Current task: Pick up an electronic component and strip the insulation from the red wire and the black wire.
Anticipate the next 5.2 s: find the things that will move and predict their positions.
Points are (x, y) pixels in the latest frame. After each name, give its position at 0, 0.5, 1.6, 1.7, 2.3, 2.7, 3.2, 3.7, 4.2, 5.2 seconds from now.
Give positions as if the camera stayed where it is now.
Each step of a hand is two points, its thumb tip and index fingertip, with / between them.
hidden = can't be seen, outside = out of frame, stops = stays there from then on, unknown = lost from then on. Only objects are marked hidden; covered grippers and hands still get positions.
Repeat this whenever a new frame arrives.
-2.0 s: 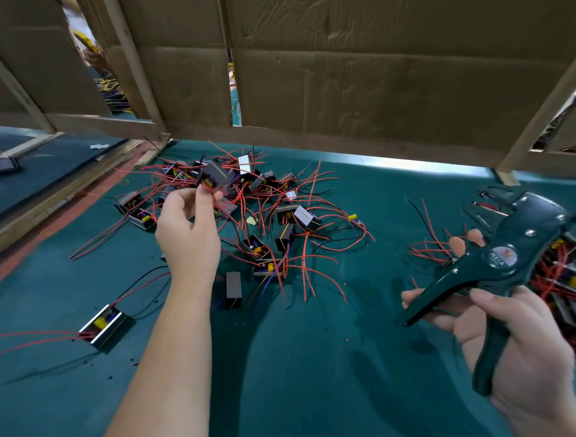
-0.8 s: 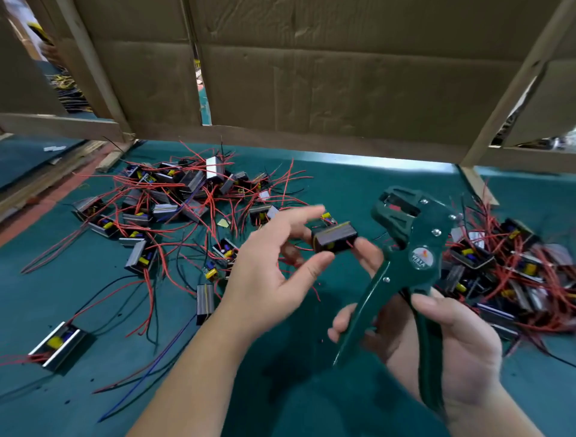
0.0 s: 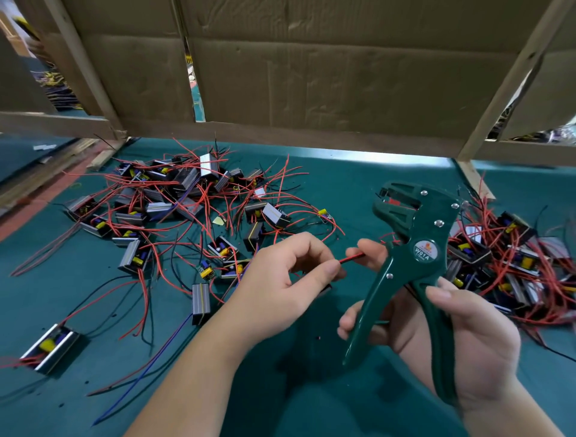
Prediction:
green wire stripper: (420, 255) (405, 264) (374, 272) (378, 272) (376, 287) (374, 286) (369, 285) (407, 265) (372, 279) (379, 282)
metal-cased component with wires: (322, 285) (303, 284) (295, 306) (288, 301) hidden hidden hidden (261, 282) (278, 279) (280, 287)
left hand: (336, 265)/(336, 272) (321, 241)/(321, 255) (322, 250)/(323, 258) (315, 239)/(314, 252) (310, 243)/(317, 250) (308, 239)/(313, 247) (304, 241)/(301, 252) (289, 240)/(294, 241) (301, 234)/(303, 231) (307, 238)/(314, 242)
right hand: (424, 290)/(353, 245) (397, 296)/(344, 258) (372, 316)/(324, 283) (375, 309)/(322, 282) (368, 319)/(332, 318) (363, 309)/(333, 321) (351, 296)/(335, 326) (411, 301)/(379, 300) (378, 321)/(333, 309) (344, 307)/(339, 324)

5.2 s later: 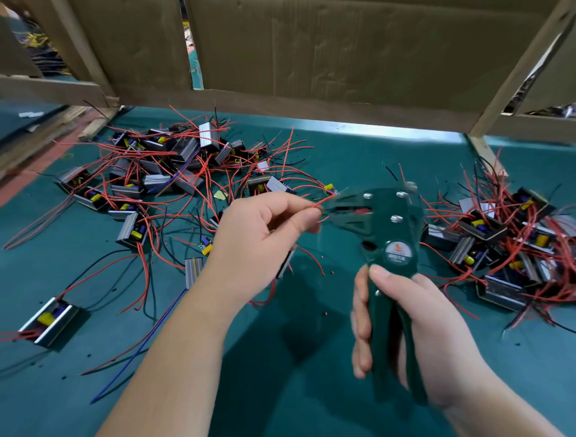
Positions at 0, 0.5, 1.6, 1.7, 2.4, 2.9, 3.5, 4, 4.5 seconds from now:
green wire stripper: (396, 256) (428, 233) (395, 240) (393, 241) (464, 216) (481, 214) (436, 229) (451, 234) (488, 226)
metal-cased component with wires: (286, 262) (291, 273) (296, 257) (298, 253) (375, 234) (450, 216) stops
metal-cased component with wires: (277, 186) (277, 186) (277, 186) (277, 186) (277, 186) hidden hidden (347, 191) (359, 225)
left hand: (317, 210)/(324, 215) (302, 217)/(304, 221) (319, 238)/(286, 242) (322, 259)/(286, 253) (290, 212)/(288, 200) (238, 205)/(224, 202) (288, 187)/(262, 160) (331, 275)/(344, 180) (335, 269)/(377, 236)
right hand: (360, 281)/(350, 299) (431, 268)/(376, 253) (391, 287)/(332, 248) (390, 288)/(330, 249) (420, 246)/(423, 219) (442, 243)/(441, 228) (410, 262)/(405, 240) (435, 267)/(377, 221) (484, 259)/(399, 213)

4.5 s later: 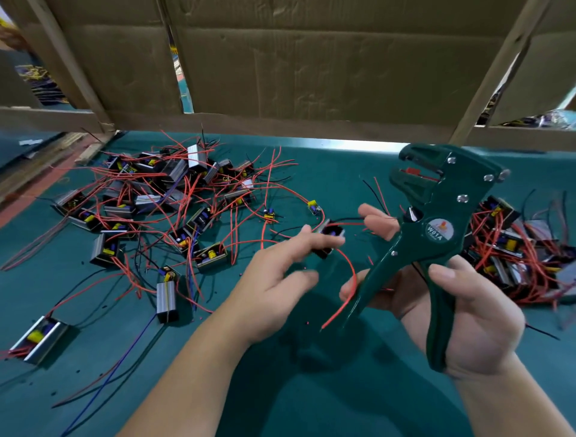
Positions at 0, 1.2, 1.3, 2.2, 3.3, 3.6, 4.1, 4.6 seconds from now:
green wire stripper: (436, 234) (349, 267) (352, 267) (348, 272) (384, 250) (384, 249) (398, 244) (385, 251)
metal-cased component with wires: (328, 237) (277, 290) (276, 285) hidden (244, 262) (239, 250) (287, 196) (269, 165)
left hand: (312, 279)/(348, 246) (289, 235)/(287, 252) (293, 236)/(294, 256) (288, 235)/(290, 246) (238, 206)/(254, 217) (226, 203)/(240, 212) (282, 154)/(299, 165) (260, 160)/(265, 135)
right hand: (428, 264)/(364, 225) (355, 293)/(298, 297) (360, 293)/(301, 298) (338, 296)/(317, 310) (394, 277)/(349, 280) (391, 275)/(346, 270) (397, 268)/(349, 266) (381, 287)/(334, 276)

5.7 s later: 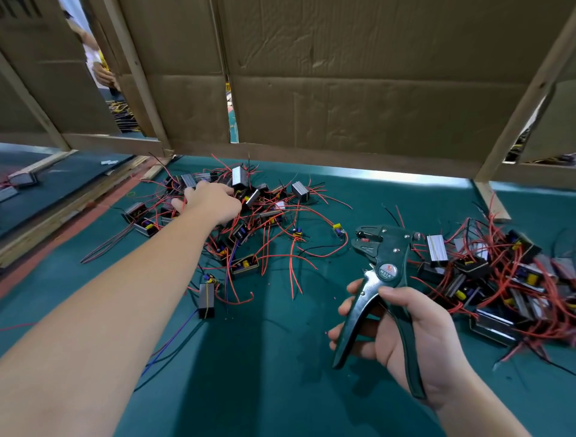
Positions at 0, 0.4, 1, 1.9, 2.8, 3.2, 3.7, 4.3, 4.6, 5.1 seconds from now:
green wire stripper: (385, 276) (387, 275) (399, 272) (403, 270) (378, 269) (372, 271) (369, 272) (367, 273) (366, 281) (365, 285)
metal-cased component with wires: hidden (245, 153) hidden hidden (299, 282) (294, 285) (287, 288) (293, 290) hidden hidden
left hand: (227, 209)/(235, 189) (239, 207)/(256, 167) (274, 247)/(254, 271) (288, 232)/(288, 234) (316, 245)/(322, 249) (311, 238)/(315, 247) (312, 238)/(320, 243) (321, 246)/(325, 257) (320, 244)/(322, 254) (314, 243)/(312, 253)
right hand: (376, 297)/(342, 296) (379, 299)/(341, 291) (390, 293)/(351, 283) (403, 298)/(354, 280) (371, 293)/(331, 276) (365, 293)/(327, 280) (371, 294)/(326, 285) (370, 292)/(325, 291) (366, 305)/(330, 302) (354, 309)/(333, 309)

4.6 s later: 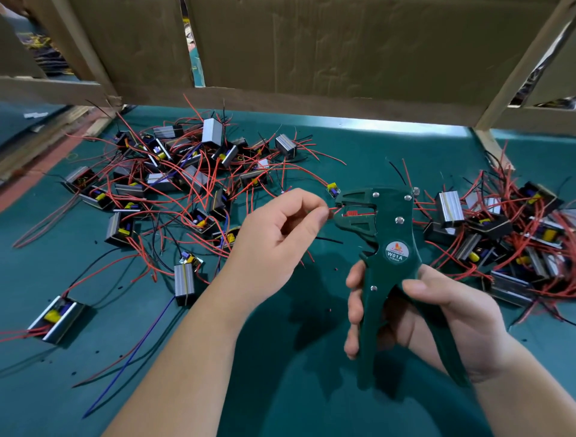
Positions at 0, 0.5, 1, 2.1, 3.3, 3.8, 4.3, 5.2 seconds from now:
green wire stripper: (393, 256) (390, 260) (390, 257) (381, 253) (381, 263) (420, 237) (399, 243) (358, 269)
left hand: (324, 209)/(328, 221) (315, 208)/(313, 220) (313, 209)/(318, 224) (313, 212)/(316, 211) (318, 211)/(323, 218) (295, 207)/(305, 223) (336, 226)/(342, 253) (267, 173)/(288, 174)
right hand: (401, 289)/(344, 281) (383, 294)/(346, 289) (362, 277)/(352, 296) (390, 285)/(333, 280) (359, 298)/(335, 295) (391, 263)/(374, 261) (372, 291)/(339, 225) (346, 319)/(310, 273)

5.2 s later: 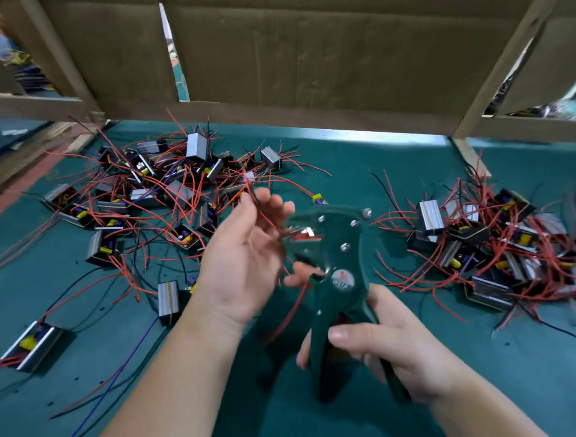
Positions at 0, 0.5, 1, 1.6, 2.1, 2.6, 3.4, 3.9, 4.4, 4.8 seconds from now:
green wire stripper: (340, 283) (455, 223) (434, 231) (428, 234) (425, 235) (419, 238) (424, 235) (418, 237) (442, 230) (431, 231)
metal-cased component with wires: hidden hidden hidden (216, 200) (240, 211) (228, 208) (299, 190) (296, 198) (341, 250) (355, 279)
left hand: (248, 190)/(269, 190) (212, 227)/(189, 201) (195, 187)/(189, 164) (275, 231)/(273, 244) (229, 218)/(249, 190) (252, 211)/(260, 208) (329, 258)/(311, 239) (312, 232)/(304, 239) (339, 274)/(308, 289) (345, 277)/(326, 319)
right hand: (329, 335)/(293, 289) (409, 252)/(405, 214) (403, 261)/(392, 210) (411, 269)/(387, 215) (404, 269)/(382, 217) (400, 272)/(378, 222) (416, 275)/(369, 222) (414, 273)/(364, 220) (417, 255)/(349, 243) (425, 230)/(354, 229)

